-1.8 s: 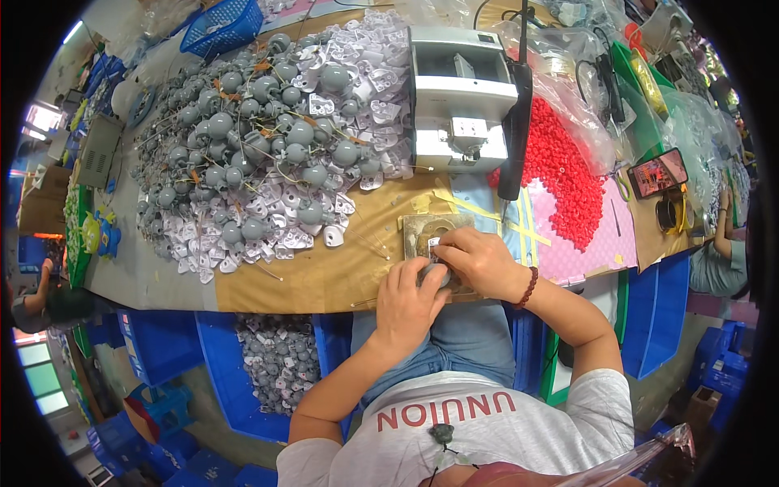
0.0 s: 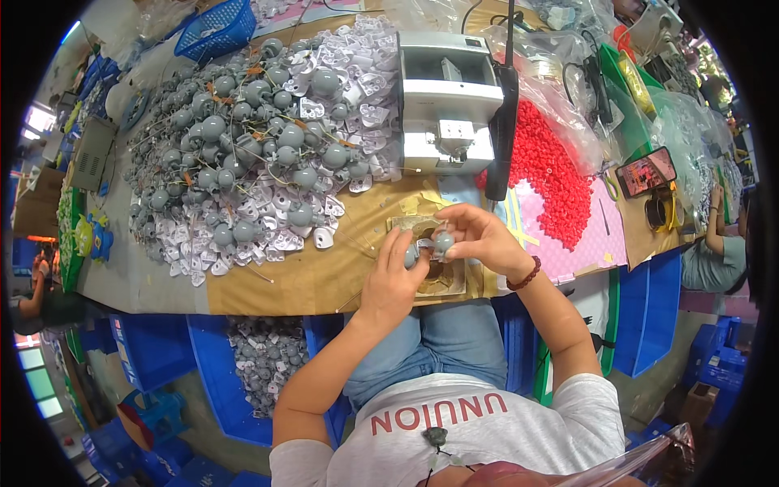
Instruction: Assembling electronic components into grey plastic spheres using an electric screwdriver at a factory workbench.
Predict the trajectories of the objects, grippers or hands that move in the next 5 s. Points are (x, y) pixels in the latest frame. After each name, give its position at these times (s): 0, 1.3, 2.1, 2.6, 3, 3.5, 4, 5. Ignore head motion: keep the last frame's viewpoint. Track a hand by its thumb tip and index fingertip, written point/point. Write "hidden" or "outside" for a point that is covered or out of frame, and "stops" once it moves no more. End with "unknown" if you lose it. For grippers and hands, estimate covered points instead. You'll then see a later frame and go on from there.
black electric screwdriver: (502, 134) (577, 104) (490, 166) (494, 183) (483, 222) (514, 156) (507, 135) (507, 135)
left hand: (408, 271)/(425, 253) (426, 259)/(426, 238) (426, 260)/(425, 238) (427, 258)/(425, 241) (429, 259)/(423, 245) (425, 258)/(423, 232) (427, 262)/(425, 243) (304, 349)/(303, 336)
right hand: (446, 253)/(436, 220) (515, 107)/(542, 66) (434, 204)/(456, 146) (431, 225)/(455, 156) (422, 242)/(425, 224) (471, 174)/(476, 169) (439, 234)/(439, 220) (459, 248)/(449, 241)

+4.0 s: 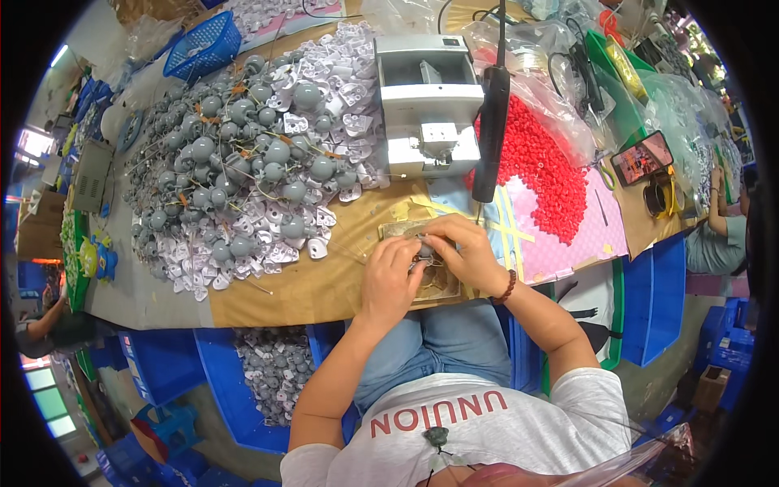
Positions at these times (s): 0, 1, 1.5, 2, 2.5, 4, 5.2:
grey wired sphere assembly: (292, 226) (292, 226) (292, 226) (292, 226) (292, 226) (283, 248) (388, 310)
small white plastic cover: hidden hidden hidden (305, 258) (428, 271) (417, 254) (417, 254)
tiny red plastic insert: hidden hidden hidden hidden (512, 180) (417, 256) (417, 256)
left hand: (420, 266)/(416, 247) (306, 357)/(305, 345) (319, 261)/(326, 240) (309, 272)/(300, 252) (426, 281)/(426, 270) (316, 241)/(300, 219) (402, 322)/(391, 281)
right hand: (429, 238)/(428, 224) (451, 250)/(441, 243) (482, 240)/(479, 232) (505, 186)/(506, 181) (518, 187)/(513, 180) (494, 247)/(482, 236) (428, 276)/(413, 254)

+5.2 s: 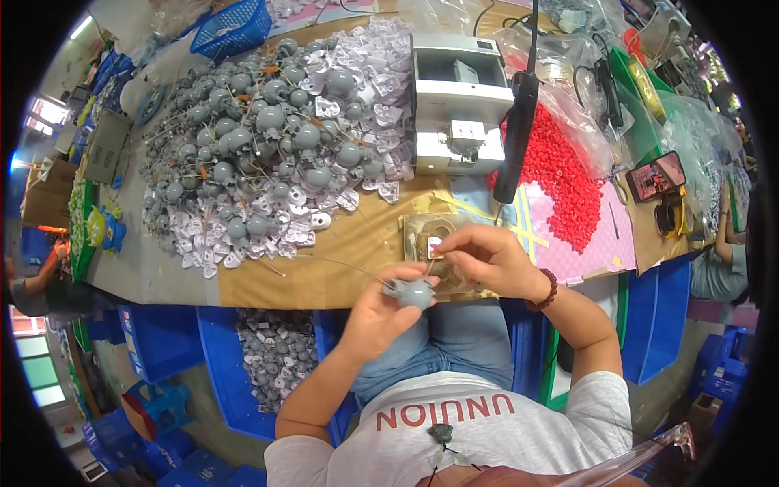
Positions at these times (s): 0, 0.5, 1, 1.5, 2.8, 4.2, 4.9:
black electric screwdriver: (517, 136) (517, 136) (517, 136) (517, 136) (520, 138) (501, 178) (505, 223)
grey wired sphere assembly: (415, 293) (430, 277) (419, 262) (424, 256) (439, 239) hidden hidden
left hand: (418, 313)/(412, 271) (435, 300)/(445, 283) (427, 273)/(435, 250) (419, 272)/(437, 249) (436, 257)/(439, 234) (436, 258)/(437, 236) (436, 257)/(434, 243)
right hand: (447, 270)/(435, 247) (451, 270)/(440, 255) (468, 275)/(449, 251) (477, 238)/(476, 220) (507, 145)/(523, 126) (442, 214)/(454, 181) (436, 245)/(442, 243)

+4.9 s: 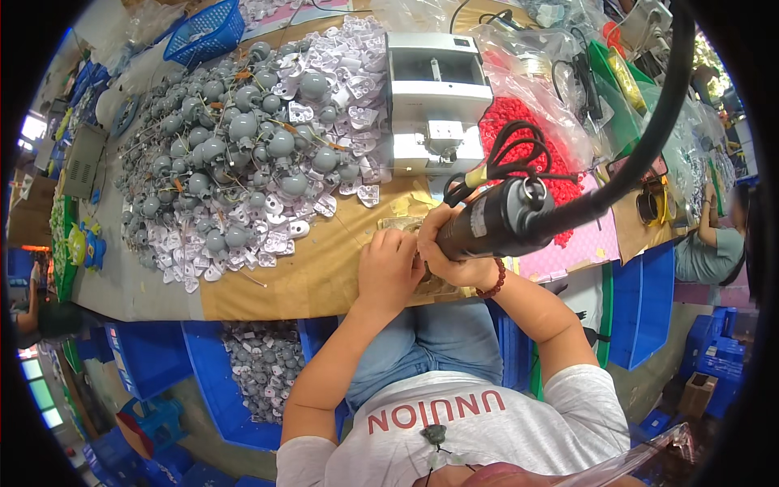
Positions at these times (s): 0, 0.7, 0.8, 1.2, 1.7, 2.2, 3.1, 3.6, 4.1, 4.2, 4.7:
black electric screwdriver: (487, 223) (512, 138) (491, 127) stops
grey wired sphere assembly: hidden (422, 245) (419, 248) (421, 247) (373, 297) hidden hidden hidden hidden hidden hidden
small white plastic cover: hidden hidden hidden hidden hidden hidden (405, 257) (424, 244) (416, 251) stops
tiny red plastic insert: hidden hidden hidden hidden hidden hidden (469, 222) (435, 241) (427, 246) (425, 247) (417, 253)
left hand: (418, 259)/(415, 245) (418, 260)/(417, 237) (417, 263)/(416, 241) (417, 262)/(417, 240) (362, 310)/(363, 290) (357, 239)/(357, 224) (404, 278)/(408, 265) (417, 256)/(422, 239) (416, 264)/(413, 234) (394, 265)/(385, 233) (244, 242)/(227, 216)
right hand: (417, 247)/(423, 245) (494, 163)/(509, 141) (472, 193)/(478, 170) (427, 209)/(427, 210) (466, 211)/(461, 200) (529, 192)/(527, 187) (469, 229)/(470, 220) (440, 245)/(446, 241) (428, 258)/(428, 252) (427, 261)/(426, 254) (442, 251)/(439, 238)

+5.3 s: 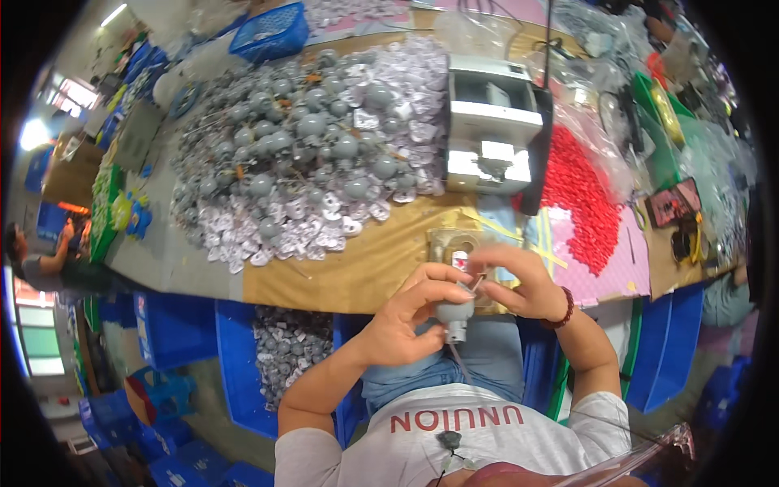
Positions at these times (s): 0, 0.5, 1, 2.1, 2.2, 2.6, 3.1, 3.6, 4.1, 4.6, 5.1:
black electric screwdriver: (538, 151) (538, 151) (538, 151) (538, 151) (538, 151) (538, 151) (538, 151) (538, 151) (544, 152) (581, 112) (522, 127)
grey wired sphere assembly: (454, 309) (445, 292) (443, 276) (446, 268) (446, 268) (446, 266) (450, 265) (459, 256) (466, 252) stops
left hand: (441, 332)/(461, 298) (456, 303)/(444, 277) (452, 285)/(449, 259) (443, 285)/(459, 264) (443, 285)/(459, 264) (445, 285)/(460, 265) (446, 285)/(459, 266) (450, 283)/(460, 266) (461, 268)/(463, 253) stops
right hand: (479, 288)/(474, 255) (475, 276)/(472, 268) (475, 280)/(466, 267) (513, 270)/(512, 254) (513, 266)/(512, 250) (507, 265)/(505, 252) (491, 265)/(489, 241) (472, 264)/(466, 231) (535, 161)/(549, 144) (523, 118)/(552, 75) (479, 148)/(498, 122)

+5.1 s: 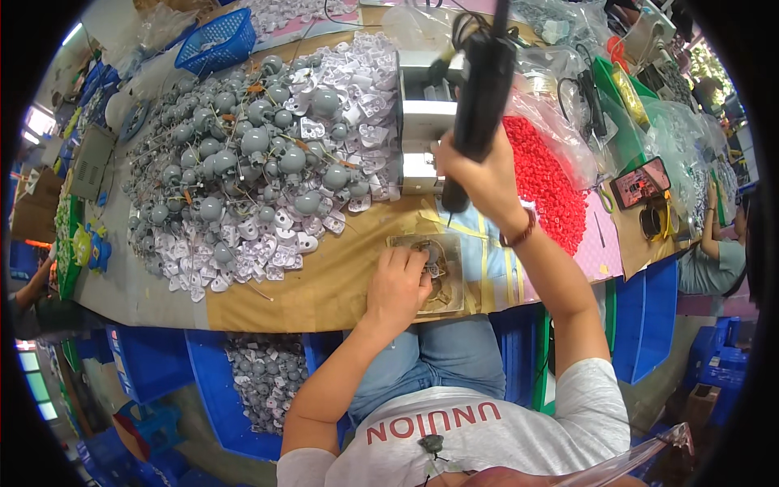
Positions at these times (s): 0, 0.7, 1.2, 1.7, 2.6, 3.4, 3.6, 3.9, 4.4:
black electric screwdriver: (477, 122) (489, 233) (492, 227) (500, 150) stops
grey wired sphere assembly: (426, 257) hidden hidden (427, 266) (430, 276) hidden hidden hidden hidden
small white plastic cover: (432, 268) hidden hidden (431, 274) (432, 286) hidden hidden hidden hidden
small white plastic cover: hidden hidden hidden hidden hidden (292, 259) (349, 294) (384, 299) (429, 269)
left hand: (423, 278)/(424, 256) (423, 275)/(421, 262) (421, 276)/(421, 259) (423, 281)/(424, 259) (422, 295)/(420, 274) (291, 269)/(294, 259) (336, 307)/(341, 293) (379, 315)/(382, 300) (432, 289)/(430, 254)
right hand: (431, 150)/(450, 119) (425, 262)/(433, 233) (431, 256)/(441, 219) (493, 207)/(500, 184) (440, 228)/(429, 234) (527, 196)/(525, 187) (527, 197)/(525, 190) (526, 194)/(526, 191) (533, 198)/(533, 192)

